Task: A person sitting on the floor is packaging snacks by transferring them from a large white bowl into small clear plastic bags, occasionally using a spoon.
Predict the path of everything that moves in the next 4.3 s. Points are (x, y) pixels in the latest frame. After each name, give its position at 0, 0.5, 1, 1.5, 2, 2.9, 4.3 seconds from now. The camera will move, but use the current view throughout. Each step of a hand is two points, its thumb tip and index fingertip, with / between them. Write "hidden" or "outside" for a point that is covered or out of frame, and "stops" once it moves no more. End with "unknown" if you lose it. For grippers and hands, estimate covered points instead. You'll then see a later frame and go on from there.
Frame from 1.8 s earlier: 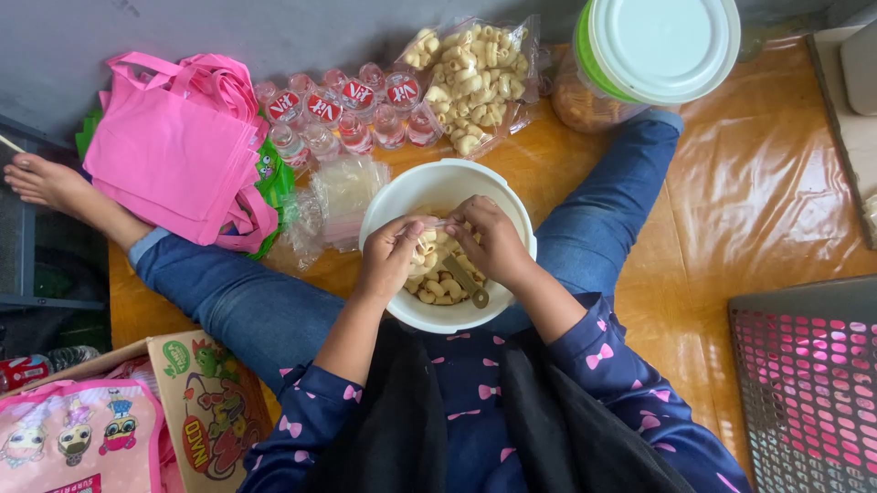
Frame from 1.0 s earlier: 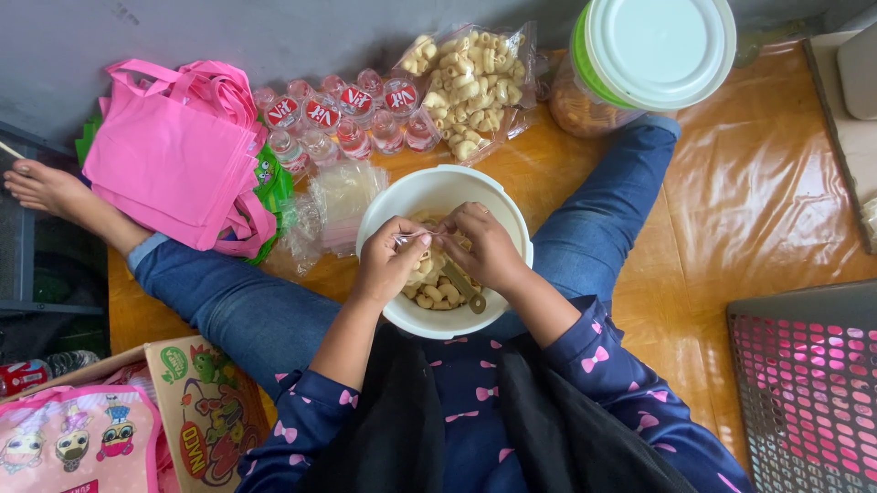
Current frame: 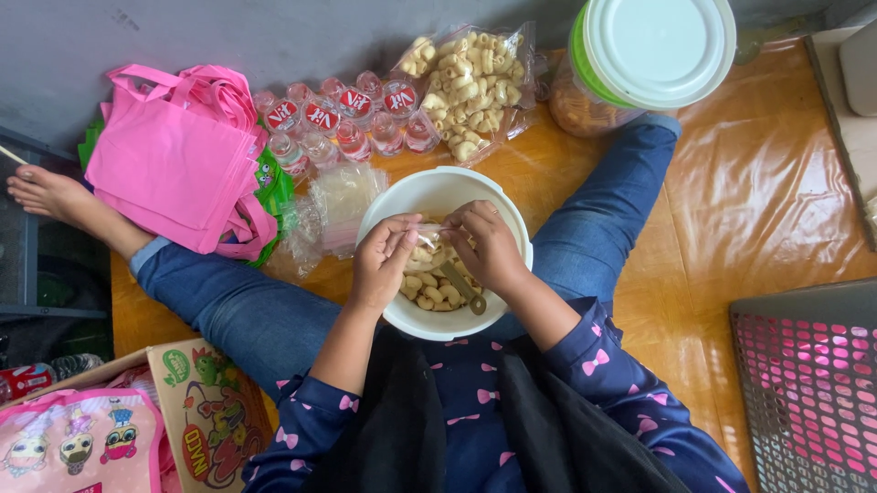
small clear bag filled with snacks: (428, 251) (431, 254) (430, 255) (420, 265) (415, 256) (398, 244) (384, 239)
small clear bag filled with snacks: hidden hidden hidden hidden (467, 126) (467, 126) (455, 141)
small clear bag filled with snacks: (478, 66) (478, 66) (478, 66) (478, 66) (478, 66) (491, 82) (522, 121)
left hand: (414, 231)/(416, 230) (428, 241)/(429, 241) (423, 243)/(426, 243) (397, 256)/(403, 255) (377, 246)/(383, 242) (362, 242)/(368, 242) (343, 230)/(344, 229)
right hand: (443, 229)/(446, 228) (433, 240)/(438, 238) (432, 244)/(439, 242) (445, 244)/(453, 242) (492, 195)/(490, 202) (493, 100)/(507, 75) (447, 178)/(447, 171)

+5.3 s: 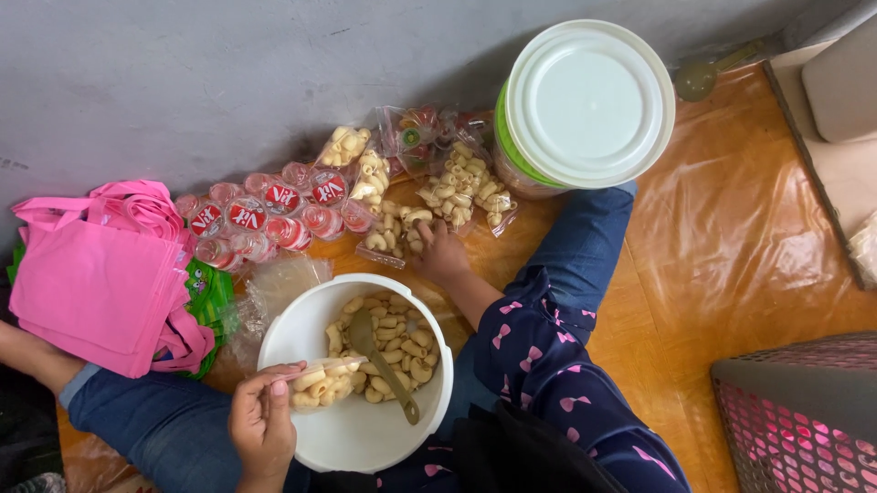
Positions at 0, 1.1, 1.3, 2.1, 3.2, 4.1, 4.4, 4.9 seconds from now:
white plastic bowl: (356, 373) (356, 373) (356, 373) (356, 394) (362, 400) stops
small clear bag filled with snacks: (325, 382) (331, 383) (334, 392) (360, 409) (366, 425) (435, 188) stops
left hand: (278, 384)/(285, 380) (286, 391)/(293, 388) (280, 406)/(283, 392) (259, 415)/(247, 389) (236, 475)/(178, 453) (245, 381)/(220, 365) (309, 317)/(290, 303) (288, 313)/(270, 302)
right hand: (412, 255)/(420, 230) (349, 402)/(337, 377) (355, 392)/(355, 389) (375, 413)/(381, 419) (368, 450)/(375, 456) (526, 330)/(522, 326) (530, 321)/(529, 316) (525, 320)/(523, 314)

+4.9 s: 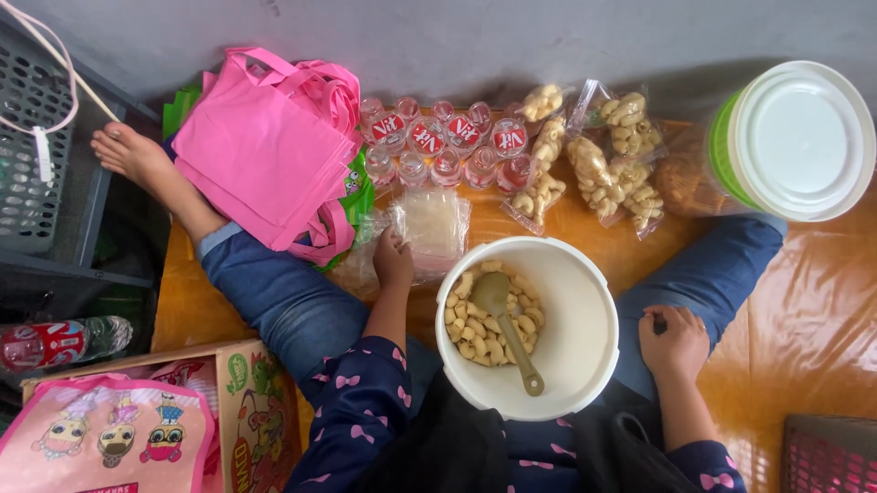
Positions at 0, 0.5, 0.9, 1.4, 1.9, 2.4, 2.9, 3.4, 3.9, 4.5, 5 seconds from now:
small clear plastic bag: hidden (422, 231) (423, 216) (506, 296) (513, 297) (521, 287) (538, 309) (531, 332) (523, 320) (504, 295) (505, 298)
left hand: (407, 242)/(392, 226) (394, 239)/(390, 222) (393, 233)/(379, 212) (491, 295)/(484, 291) (523, 305)/(509, 308) (494, 303)/(502, 293) (501, 320)/(486, 256) (517, 325)/(495, 310) (486, 308)/(469, 294) (480, 327)/(451, 279) (452, 317)/(450, 309)
right hand: (649, 318)/(650, 312) (646, 317)/(648, 313) (647, 318)/(650, 314) (548, 381)/(581, 306) (522, 337)/(532, 324) (555, 302)/(559, 299) (563, 303)/(553, 305) (565, 318)/(571, 291) (568, 321)/(561, 317) (560, 321)/(564, 319) (555, 312)/(555, 309)

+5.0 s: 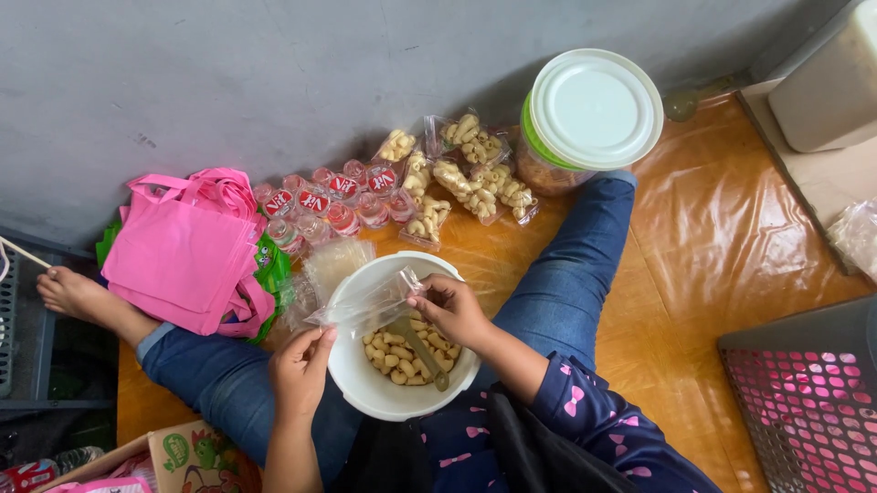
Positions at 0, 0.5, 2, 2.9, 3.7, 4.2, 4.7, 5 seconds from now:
white plastic bowl: (404, 336) (404, 336) (404, 336) (407, 321) (408, 312) (422, 303) (424, 300) (431, 293)
small clear plastic bag: (370, 304) (373, 319) (380, 295) (380, 285) (375, 277) (396, 268) (388, 264) (393, 260)
left hand: (332, 334)/(332, 329) (341, 340)/(337, 334) (350, 318)/(356, 295) (360, 317)/(350, 298) (337, 291)/(334, 279) (351, 271)/(361, 256) (345, 265)/(346, 260) (350, 260)/(344, 256)
right hand: (409, 302)/(411, 300) (402, 318)/(405, 306) (395, 302)/(397, 298) (403, 282)/(405, 277) (402, 281)/(403, 260) (429, 258)/(425, 259) (419, 265)/(424, 253) (424, 256)/(423, 253)

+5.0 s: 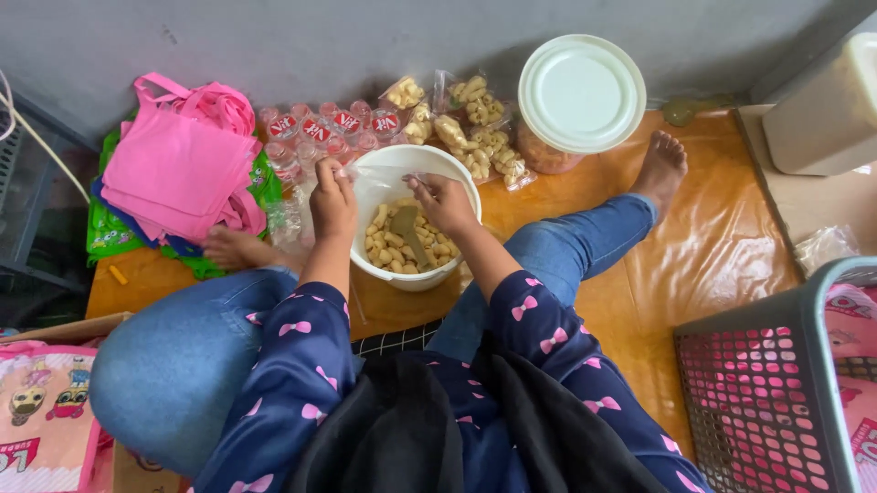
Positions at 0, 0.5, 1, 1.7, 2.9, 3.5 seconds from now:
white plastic bowl: (410, 216) (410, 213) (420, 179) (432, 141) (438, 198) (432, 200)
small clear plastic bag: (380, 179) (390, 239) (408, 215) (420, 192) (413, 232) (393, 234)
left hand: (338, 172)/(334, 168) (266, 216)/(229, 213) (255, 235)/(246, 217) (426, 318)/(420, 296) (334, 206)/(299, 194) (312, 216)/(305, 222)
right hand: (409, 177)/(408, 178) (415, 271)/(418, 241) (423, 245)/(426, 240) (436, 228)/(450, 221) (441, 251)/(442, 251) (416, 255)/(412, 258)

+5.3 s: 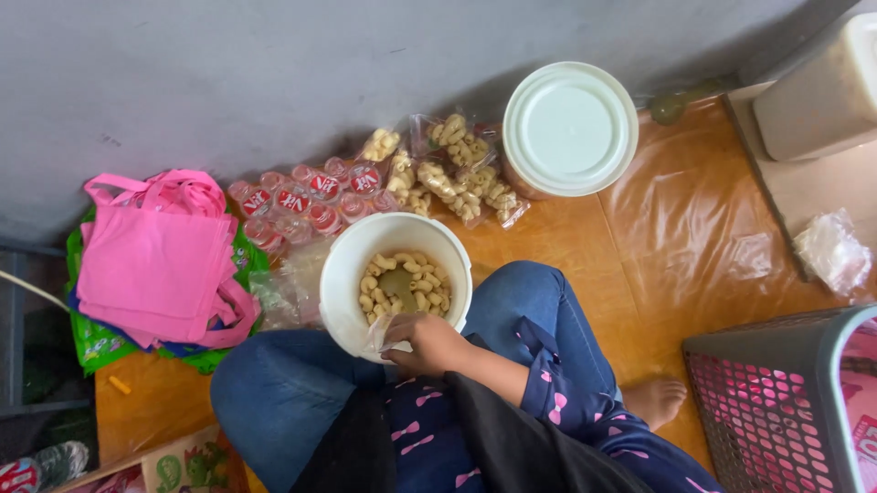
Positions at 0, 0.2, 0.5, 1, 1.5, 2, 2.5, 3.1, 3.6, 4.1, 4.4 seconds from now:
olive green spoon: (399, 289) (399, 289) (399, 289) (399, 289) (399, 289) hidden hidden (444, 286) (438, 268) (401, 290) (392, 317)
small clear plastic bag: (388, 333) (384, 326) (403, 351) (322, 336) (354, 294) (355, 290) (355, 285) (362, 286) (366, 288) (349, 291) (349, 293)
right hand: (383, 354)/(382, 348) (408, 339)/(402, 340) (419, 353)/(412, 355) (413, 315)/(397, 300) (379, 331)/(369, 326) (392, 270)/(370, 258) (397, 292)/(426, 291) (479, 253)/(474, 262) (488, 289)/(475, 281) (410, 285)/(410, 277) (387, 315)/(394, 313)

